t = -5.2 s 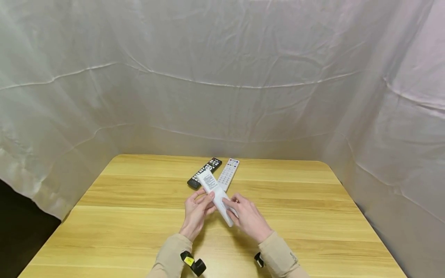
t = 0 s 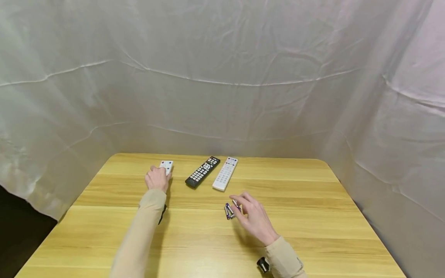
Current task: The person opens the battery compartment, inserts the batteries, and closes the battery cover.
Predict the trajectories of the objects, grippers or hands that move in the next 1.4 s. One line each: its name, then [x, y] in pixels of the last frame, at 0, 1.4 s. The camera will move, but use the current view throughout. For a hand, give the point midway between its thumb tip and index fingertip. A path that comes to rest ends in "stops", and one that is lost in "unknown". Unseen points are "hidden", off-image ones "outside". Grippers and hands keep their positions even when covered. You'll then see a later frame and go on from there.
white remote control: [164, 177] [158, 184]
left hand: [167, 174] [188, 166]

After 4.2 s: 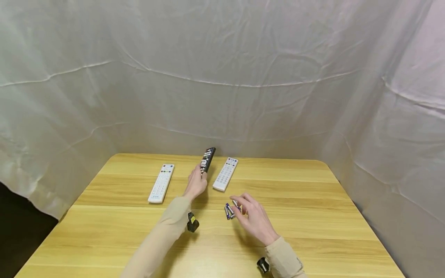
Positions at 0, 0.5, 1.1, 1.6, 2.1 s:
black remote control: [204, 166] [199, 170] [196, 176] [196, 182] [201, 187]
black battery cover: hidden hidden hidden [196, 199] [204, 202]
left hand: [204, 167] [199, 169] [198, 175] [195, 175] [198, 180]

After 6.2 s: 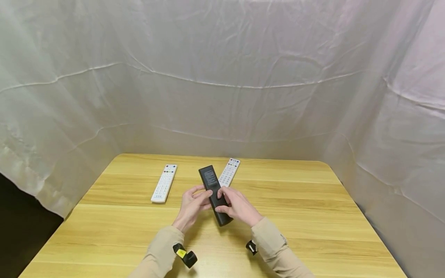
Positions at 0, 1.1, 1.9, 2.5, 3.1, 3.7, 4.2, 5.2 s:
black remote control: [216, 195] [214, 194] [212, 194] [212, 195] [208, 195] [206, 195] stops
black battery cover: [222, 205] [221, 204] [223, 203] [232, 202] [248, 202] [260, 200] [270, 197] [270, 207]
left hand: [212, 189] [210, 189] [208, 189] [207, 189] [204, 189] [201, 190] [199, 189] [198, 190]
right hand: [219, 204] [221, 204] [223, 203] [232, 203] [248, 201] [259, 198] [269, 195] [270, 204]

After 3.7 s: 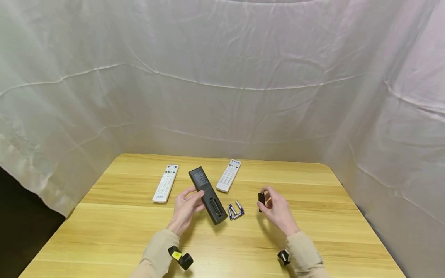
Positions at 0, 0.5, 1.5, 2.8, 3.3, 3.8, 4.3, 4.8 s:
black battery cover: [261, 200] [272, 197] [271, 208] stops
blue and silver battery: [239, 206] [239, 206] [239, 206] [238, 204] [238, 204] [240, 202] [247, 198] [247, 198]
right hand: [261, 198] [270, 195] [271, 205] [241, 206] [241, 208] [244, 207] [244, 197] [245, 193]

